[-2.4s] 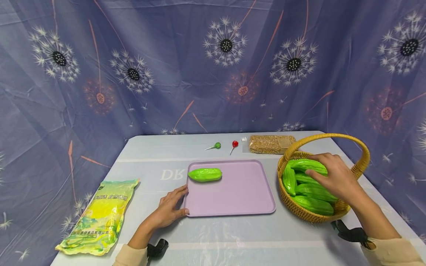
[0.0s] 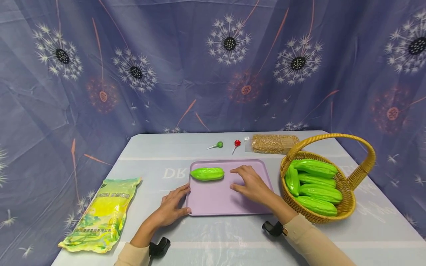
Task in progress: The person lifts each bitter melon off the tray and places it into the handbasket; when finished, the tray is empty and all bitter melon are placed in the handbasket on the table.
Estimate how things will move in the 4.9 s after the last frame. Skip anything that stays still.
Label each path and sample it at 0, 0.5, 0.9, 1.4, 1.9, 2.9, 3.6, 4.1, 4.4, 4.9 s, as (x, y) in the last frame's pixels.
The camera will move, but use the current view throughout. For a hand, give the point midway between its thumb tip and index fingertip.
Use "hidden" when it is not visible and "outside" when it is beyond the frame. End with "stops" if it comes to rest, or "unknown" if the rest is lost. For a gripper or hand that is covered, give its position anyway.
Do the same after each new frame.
green bitter melon: (208, 174) (208, 174) (208, 174) (207, 174) (207, 174) (208, 175) (212, 171) (217, 171) (223, 172) (237, 174)
right hand: (231, 181) (224, 176) (218, 173) (213, 172) (213, 172) (213, 174) (219, 172) (227, 172) (232, 173) (246, 175)

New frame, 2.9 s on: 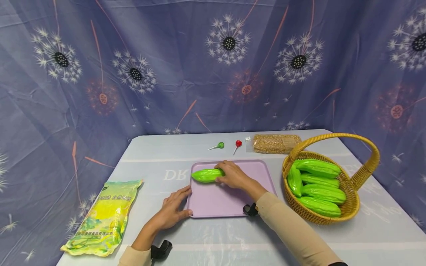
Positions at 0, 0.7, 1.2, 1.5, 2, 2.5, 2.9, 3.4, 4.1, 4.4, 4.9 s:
green bitter melon: (208, 176) (212, 173) (218, 173) (224, 173) (238, 175) (253, 176) (269, 178) (296, 181) (323, 179) stops
right hand: (214, 176) (220, 173) (228, 174) (233, 174) (247, 176) (263, 178) (281, 180) (309, 185) (337, 184) (336, 183) (334, 182)

